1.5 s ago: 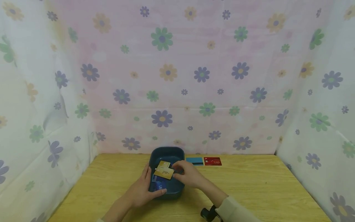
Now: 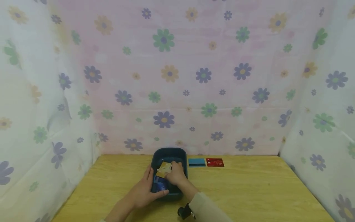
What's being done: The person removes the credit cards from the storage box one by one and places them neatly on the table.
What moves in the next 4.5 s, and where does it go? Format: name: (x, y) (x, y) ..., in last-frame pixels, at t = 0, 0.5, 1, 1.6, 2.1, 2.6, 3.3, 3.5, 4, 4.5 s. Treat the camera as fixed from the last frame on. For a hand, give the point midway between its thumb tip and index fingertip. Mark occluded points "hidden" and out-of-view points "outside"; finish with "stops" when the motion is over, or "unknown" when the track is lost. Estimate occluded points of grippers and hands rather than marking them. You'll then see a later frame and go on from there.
gold credit card: (165, 173) (164, 173) (164, 174) (163, 173) (164, 171) (164, 169) (163, 166) (164, 165) (170, 164) (177, 165)
right hand: (165, 170) (165, 176) (164, 175) (165, 171) (165, 167) (165, 164) (165, 163) (166, 161) (172, 160) (179, 160)

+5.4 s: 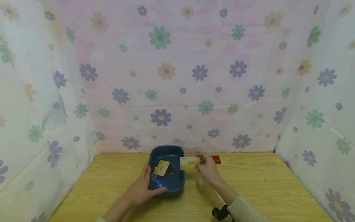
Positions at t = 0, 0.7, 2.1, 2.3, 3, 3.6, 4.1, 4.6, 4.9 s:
gold credit card: (190, 163) (202, 162) (221, 159) (224, 159) (231, 158) stops
right hand: (192, 160) (204, 159) (222, 156) (226, 156) (234, 156) (231, 158) (230, 157) (227, 156) (227, 157)

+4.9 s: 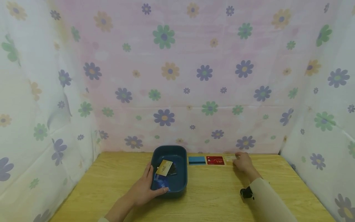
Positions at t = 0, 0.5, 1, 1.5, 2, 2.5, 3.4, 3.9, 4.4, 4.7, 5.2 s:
right hand: (231, 158) (231, 158) (232, 158) (235, 157) (230, 161) (222, 166) (200, 170) (189, 171) (177, 170) (174, 171) (168, 168)

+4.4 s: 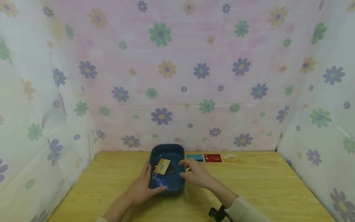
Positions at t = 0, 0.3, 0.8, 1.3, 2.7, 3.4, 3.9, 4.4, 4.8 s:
right hand: (175, 169) (172, 169) (166, 166) (162, 161) (161, 166) (162, 165) (164, 160) stops

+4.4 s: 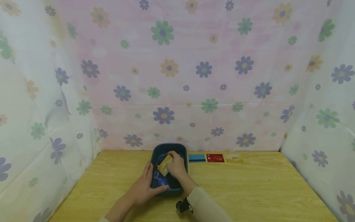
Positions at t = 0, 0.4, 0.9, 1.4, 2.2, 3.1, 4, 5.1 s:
gold credit card: (165, 165) (166, 166) (166, 165) (165, 163) (177, 163) (185, 163) (199, 163) (198, 169)
right hand: (165, 160) (165, 160) (165, 158) (165, 156) (176, 156) (186, 159) (199, 159) (198, 167)

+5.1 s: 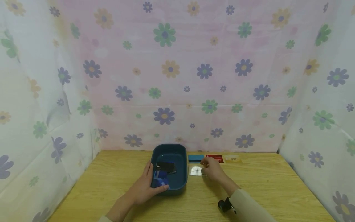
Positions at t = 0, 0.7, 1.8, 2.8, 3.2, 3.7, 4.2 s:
right hand: (198, 167) (197, 167) (197, 169) (189, 165) (187, 166) (178, 165) (168, 167)

